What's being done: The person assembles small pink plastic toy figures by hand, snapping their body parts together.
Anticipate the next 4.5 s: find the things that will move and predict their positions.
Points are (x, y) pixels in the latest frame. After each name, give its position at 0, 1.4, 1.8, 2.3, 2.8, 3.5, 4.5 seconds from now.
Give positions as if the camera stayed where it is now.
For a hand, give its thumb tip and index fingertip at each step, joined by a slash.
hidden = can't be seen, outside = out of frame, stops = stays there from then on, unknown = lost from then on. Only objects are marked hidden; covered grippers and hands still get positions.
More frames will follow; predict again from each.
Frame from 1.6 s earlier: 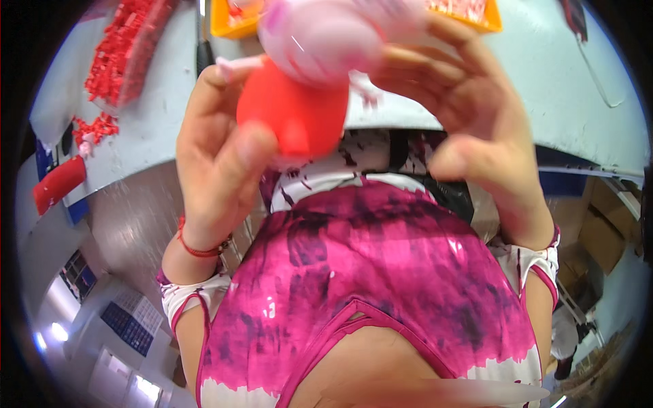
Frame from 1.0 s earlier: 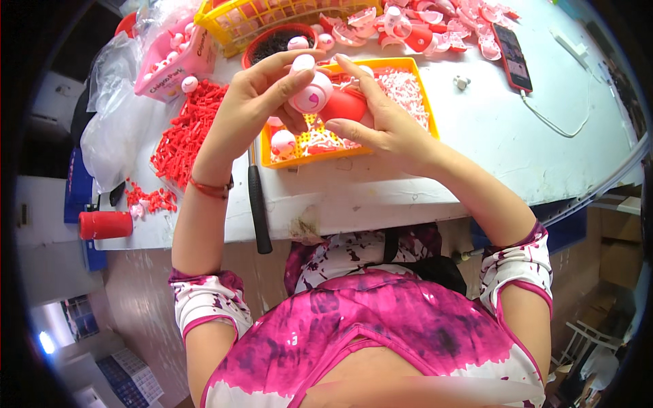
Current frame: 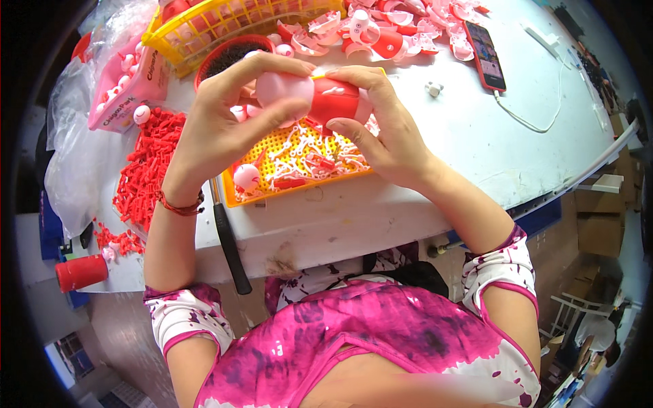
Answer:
pink pig toy figure with red body: (311, 98) (348, 123) (368, 105) hidden hidden hidden hidden
left hand: (301, 103)/(304, 72) (356, 140)/(344, 106) (348, 120)/(341, 81) outside (258, 88)/(247, 50) (276, 71)/(269, 61) unknown
right hand: (328, 129)/(337, 71) (355, 73)/(353, 84) (424, 51)/(386, 90) (464, 39)/(488, 49) (403, 5)/outside (317, 119)/(313, 101) (317, 143)/(315, 132)

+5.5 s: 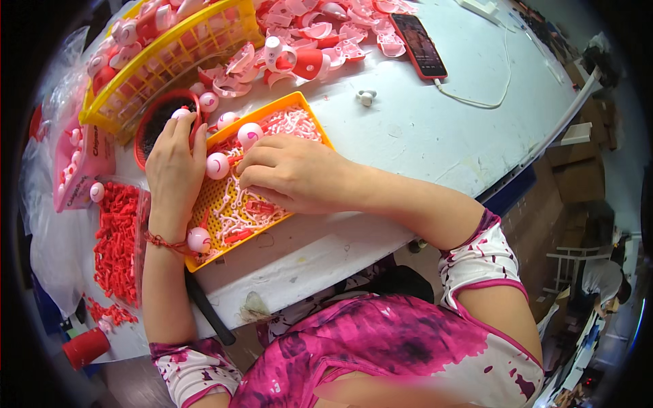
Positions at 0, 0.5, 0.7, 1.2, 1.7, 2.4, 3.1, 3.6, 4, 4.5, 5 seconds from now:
smartphone in red case: (418, 47) (418, 47) (418, 47) (419, 47) (420, 47) (437, 67) (465, 106) (471, 108) stops
right hand: (255, 193)/(250, 182) (255, 192)/(251, 182) (257, 191)/(252, 181) (399, 22)/(422, 32) (382, 29)/(402, 34) (402, 44)/(420, 50) (434, 79)/(457, 89) (439, 45)/(461, 41) (236, 138)/(237, 103) (241, 164)/(240, 155) (240, 185)/(238, 175)

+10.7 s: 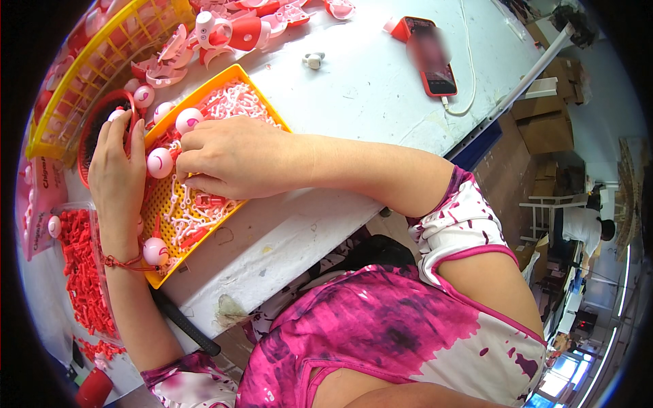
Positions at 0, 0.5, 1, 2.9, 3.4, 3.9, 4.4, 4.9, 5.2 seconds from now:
right hand: (193, 188)/(190, 175) (194, 188)/(190, 177) (193, 188)/(190, 175) (194, 187)/(192, 173) (194, 188)/(192, 174) (191, 179)/(193, 165) (318, 42)/(315, 38) (230, 70)/(222, 67) (196, 157)/(188, 152)

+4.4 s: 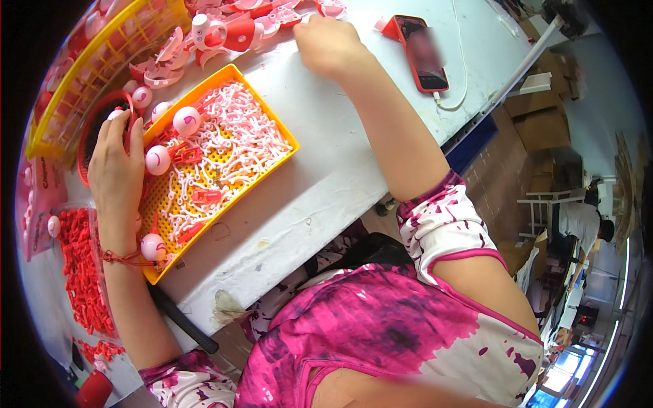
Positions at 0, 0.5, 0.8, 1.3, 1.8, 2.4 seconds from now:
right hand: (312, 43)/(309, 38) (226, 69)/(218, 67) (194, 154)/(185, 149) (196, 173)/(195, 161) stops

